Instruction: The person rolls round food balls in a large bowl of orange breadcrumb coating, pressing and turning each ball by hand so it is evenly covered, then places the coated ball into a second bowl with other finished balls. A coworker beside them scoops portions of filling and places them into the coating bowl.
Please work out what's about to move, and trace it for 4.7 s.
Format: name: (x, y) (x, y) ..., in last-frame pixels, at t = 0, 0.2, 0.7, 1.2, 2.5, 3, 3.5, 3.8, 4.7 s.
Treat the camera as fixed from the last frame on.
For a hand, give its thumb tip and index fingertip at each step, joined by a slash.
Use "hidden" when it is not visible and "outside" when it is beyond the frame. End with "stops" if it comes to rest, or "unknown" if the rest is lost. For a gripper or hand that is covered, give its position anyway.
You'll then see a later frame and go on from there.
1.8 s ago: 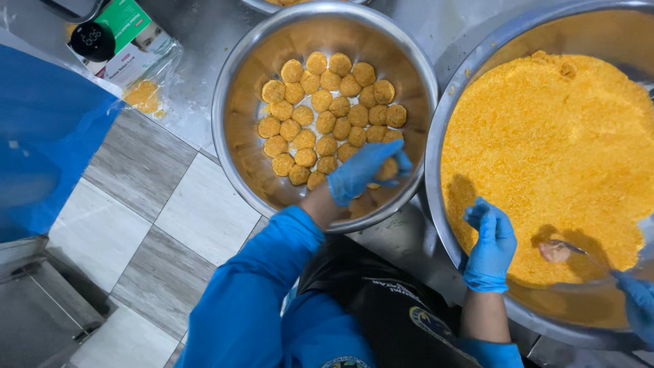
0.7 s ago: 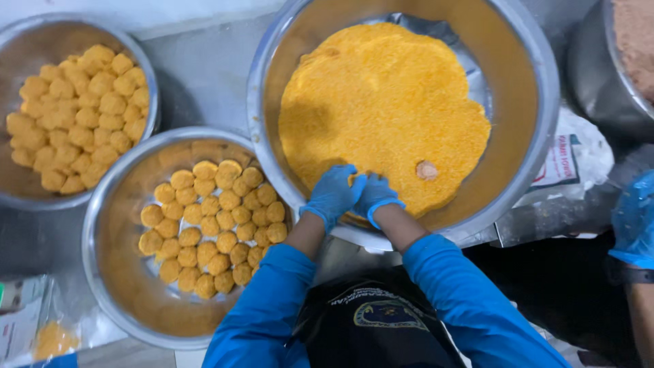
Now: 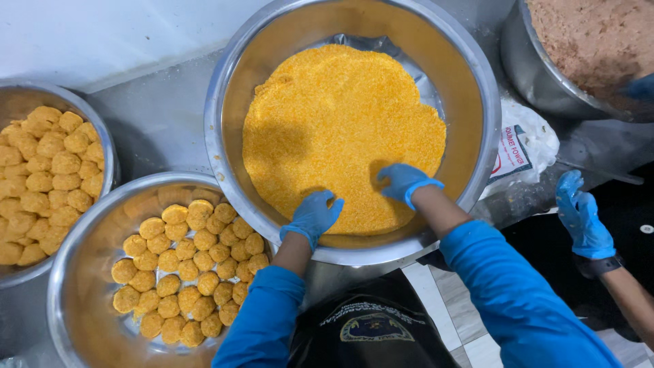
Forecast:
breadcrumb-coated food ball: (386, 178) (396, 176) (399, 160) (359, 195) (359, 194) (359, 189) (361, 192) (363, 187) (369, 188)
left hand: (342, 201)/(333, 198) (348, 212)/(338, 204) (356, 193)/(351, 189) (343, 175)/(362, 175) (329, 166)/(363, 172) (334, 165)/(362, 169) (335, 166)/(363, 166) (340, 178)/(356, 162) (374, 175)/(373, 165)
right hand: (383, 195)/(376, 176) (376, 229)/(366, 202) (381, 182)/(390, 151) (360, 187)/(358, 175) (398, 175)/(371, 169) (393, 173)/(374, 164) (386, 174)/(376, 163) (377, 168)/(360, 171) (398, 169)/(372, 162)

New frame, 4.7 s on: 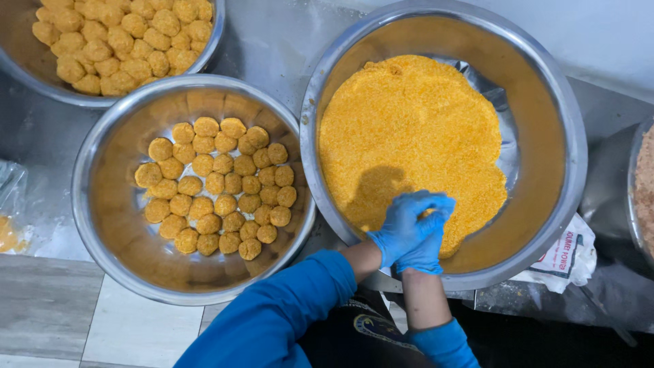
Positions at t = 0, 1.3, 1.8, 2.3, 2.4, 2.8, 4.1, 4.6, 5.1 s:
breadcrumb-coated food ball: (424, 215) (415, 211) (226, 225) hidden hidden hidden hidden hidden hidden
breadcrumb-coated food ball: hidden hidden hidden hidden (449, 176) (449, 176) (442, 178) (391, 193) (394, 198)
left hand: (442, 208)/(443, 197) (405, 179)/(431, 189) (231, 209)/(239, 210) (231, 198)/(237, 198) (278, 191)/(285, 190) (385, 199)/(382, 195) (378, 196)/(375, 193) (384, 170)/(400, 177) (384, 174)/(403, 181)
right hand: (451, 213)/(432, 193) (425, 213)/(438, 192) (382, 212)/(381, 200) (370, 214)/(375, 203) (356, 223)/(366, 198) (369, 227)/(368, 218) (411, 171)/(438, 159) (411, 186)/(405, 178) (408, 186)/(394, 185)

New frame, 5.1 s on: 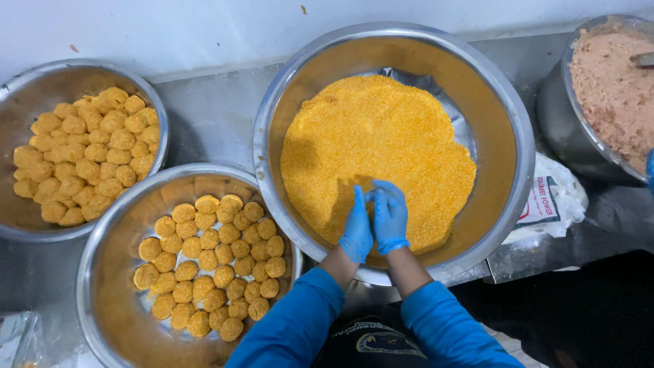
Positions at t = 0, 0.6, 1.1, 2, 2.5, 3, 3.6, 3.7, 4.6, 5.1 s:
breadcrumb-coated food ball: (370, 210) (372, 211) (369, 210) (371, 211) (375, 209) (374, 212) (379, 211) (383, 214) (381, 215) (390, 213)
left hand: (357, 190)/(377, 189) (360, 190)/(380, 201) (358, 189)/(377, 199) (356, 191)/(379, 199) (355, 190)/(377, 191) (361, 191)/(384, 197) (369, 191)/(386, 195) (374, 196)/(385, 191) (359, 187)/(386, 198) (379, 188)/(400, 188)
right hand: (378, 194)/(369, 196) (387, 197)/(379, 192) (397, 199)/(387, 191) (383, 200)/(380, 193) (394, 204)/(386, 194) (382, 201)/(379, 194) (398, 202)/(391, 195) (398, 209)/(381, 203) (419, 201)/(402, 190) (402, 193)/(391, 198)

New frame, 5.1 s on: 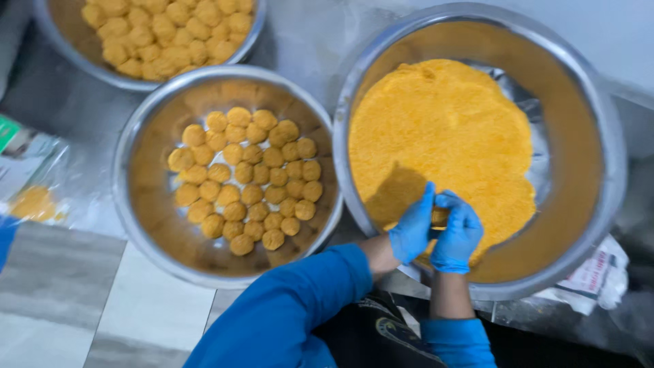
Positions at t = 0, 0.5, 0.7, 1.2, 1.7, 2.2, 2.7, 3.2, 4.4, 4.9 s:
breadcrumb-coated food ball: (438, 217) (314, 217) (225, 221) hidden hidden hidden hidden hidden hidden hidden
left hand: (433, 188)/(452, 197) (330, 191)/(330, 221) (242, 199)/(239, 226) (241, 179)/(242, 180) (421, 215)/(413, 205) (405, 207)/(397, 201) (407, 209)/(398, 204) (403, 209)/(395, 201) (398, 221)/(391, 211) (402, 210)/(396, 199)
right hand: (460, 205)/(445, 203) (447, 217)/(437, 213) (426, 218)/(419, 215) (411, 215)/(408, 211) (383, 229)/(391, 221) (431, 232)/(435, 221) (427, 221)/(431, 207) (416, 189)/(438, 164) (437, 254)/(434, 240) (452, 218)/(478, 195)

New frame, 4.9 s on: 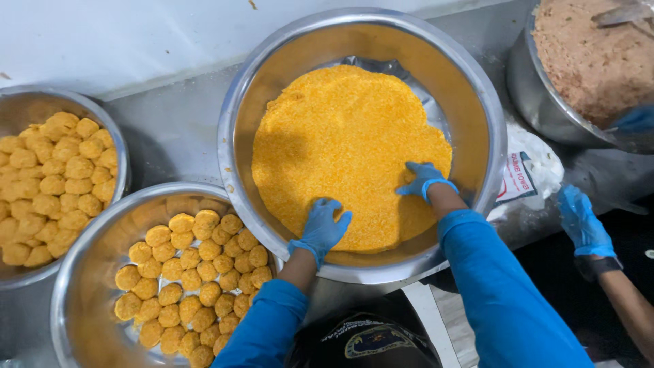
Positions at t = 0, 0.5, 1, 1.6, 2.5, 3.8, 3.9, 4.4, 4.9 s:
breadcrumb-coated food ball: (417, 173) (354, 210) (354, 211) (359, 208) (364, 214) (352, 213) (357, 215) (359, 219) (357, 214)
left hand: (349, 215)/(340, 208) (340, 187)/(358, 189) (332, 188)/(353, 190) (340, 194)/(356, 185) (360, 202)/(368, 196) (339, 189)/(363, 199) (341, 190)/(363, 199) stops
right hand: (395, 193)/(404, 159) (367, 214)/(361, 188) (372, 209)/(365, 196) (376, 183)/(359, 192) (384, 196)/(358, 191) (383, 197)/(374, 191) (386, 203)/(360, 198) (387, 206)/(364, 202) (391, 205)/(367, 198)

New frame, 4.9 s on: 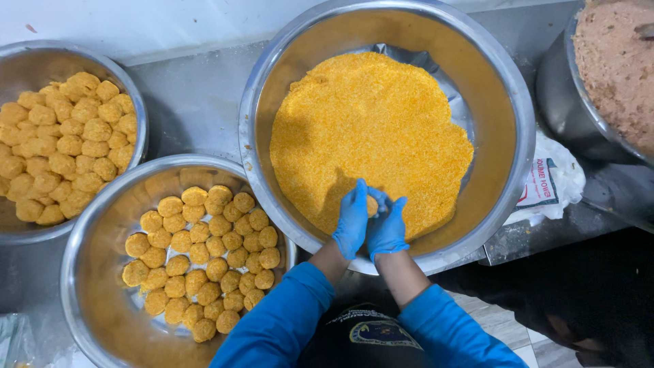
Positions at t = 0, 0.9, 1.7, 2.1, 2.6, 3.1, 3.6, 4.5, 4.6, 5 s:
breadcrumb-coated food ball: (371, 205) (376, 206) (380, 205) (381, 201) (397, 203) (229, 280) (159, 299) hidden hidden hidden
left hand: (361, 179)/(380, 193) (363, 184)/(374, 179) (366, 174)/(387, 186) (363, 171)/(389, 179) (386, 174)/(410, 179) (225, 260)/(244, 255) (160, 271)/(173, 280) (394, 198)/(386, 185) (391, 198)/(383, 184) (383, 214)/(381, 205)
right hand: (405, 200)/(382, 191) (395, 185)/(374, 191) (414, 196)/(392, 189) (404, 187)/(392, 180) (413, 197)/(396, 200) (404, 198)/(399, 196) (396, 201)/(390, 198) (390, 218)/(396, 200) (389, 217)/(393, 198) (374, 225)/(373, 193)

